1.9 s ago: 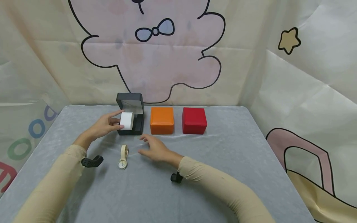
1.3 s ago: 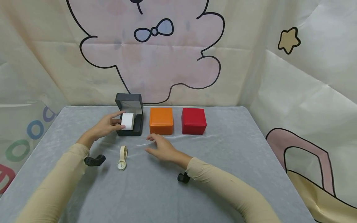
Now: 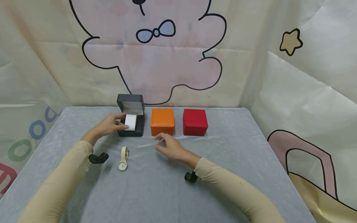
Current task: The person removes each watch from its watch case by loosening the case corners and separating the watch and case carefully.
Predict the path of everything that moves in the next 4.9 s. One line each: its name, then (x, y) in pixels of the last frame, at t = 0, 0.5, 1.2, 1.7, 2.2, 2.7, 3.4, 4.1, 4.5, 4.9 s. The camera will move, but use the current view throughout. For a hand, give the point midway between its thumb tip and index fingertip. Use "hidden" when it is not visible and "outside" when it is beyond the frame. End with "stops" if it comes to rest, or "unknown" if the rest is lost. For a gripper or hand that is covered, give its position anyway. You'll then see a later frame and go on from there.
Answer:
left hand: (130, 119) (130, 122) (130, 122) (130, 119) (129, 117) (132, 117) (143, 118) (158, 117) (160, 118) (160, 119)
right hand: (156, 144) (165, 141) (169, 141) (173, 140) (174, 139) (177, 137) (178, 131) (174, 130) (173, 127) (172, 126)

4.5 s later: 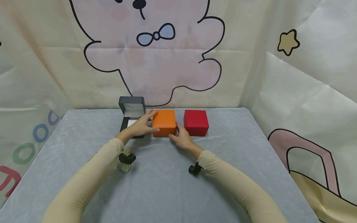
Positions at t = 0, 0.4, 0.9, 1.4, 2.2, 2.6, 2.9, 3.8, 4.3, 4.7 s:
left hand: (161, 119) (161, 120) (161, 121) (161, 119) (161, 115) (161, 113) (161, 111) (160, 104) (159, 101) (157, 100)

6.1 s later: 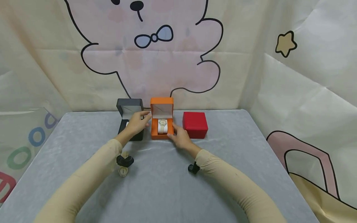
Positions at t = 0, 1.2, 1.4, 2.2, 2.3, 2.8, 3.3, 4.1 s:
left hand: (152, 112) (161, 123) (161, 123) (162, 124) stops

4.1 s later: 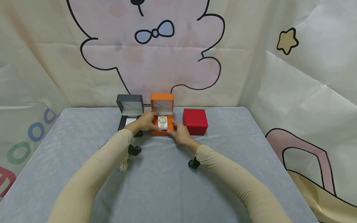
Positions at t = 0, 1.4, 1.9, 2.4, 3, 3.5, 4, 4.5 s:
white watch cushion: (162, 123) (162, 120) (162, 120) (159, 120) (158, 122) (159, 126) (160, 130) (159, 133)
gold watch with cream strap: (162, 121) (162, 118) (162, 118) (159, 117) (158, 120) (159, 124) (160, 127) (159, 131)
left hand: (163, 123) (163, 119) (162, 119) (160, 119) (158, 121) (159, 125) (160, 129) (159, 133)

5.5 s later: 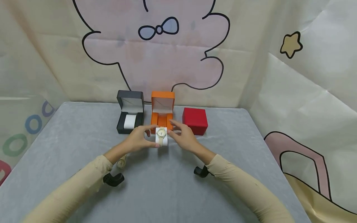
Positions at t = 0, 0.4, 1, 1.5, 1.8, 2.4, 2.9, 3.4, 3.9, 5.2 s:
right hand: (169, 127) (164, 136) (161, 140) (160, 139) (161, 139) (160, 140) (160, 141) stops

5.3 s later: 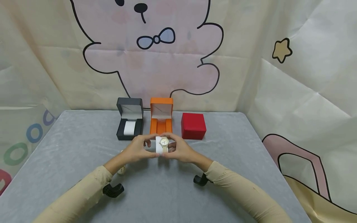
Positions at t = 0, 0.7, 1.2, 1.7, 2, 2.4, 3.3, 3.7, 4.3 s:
white watch cushion: (161, 145) (160, 144) (159, 143) (162, 143) (162, 142) (162, 141) (159, 138) stops
left hand: (161, 145) (161, 145) (159, 143) (161, 142) (162, 141) (161, 140) (158, 137) stops
right hand: (162, 146) (163, 145) (162, 143) (164, 137) (166, 139) (166, 137) (169, 136) stops

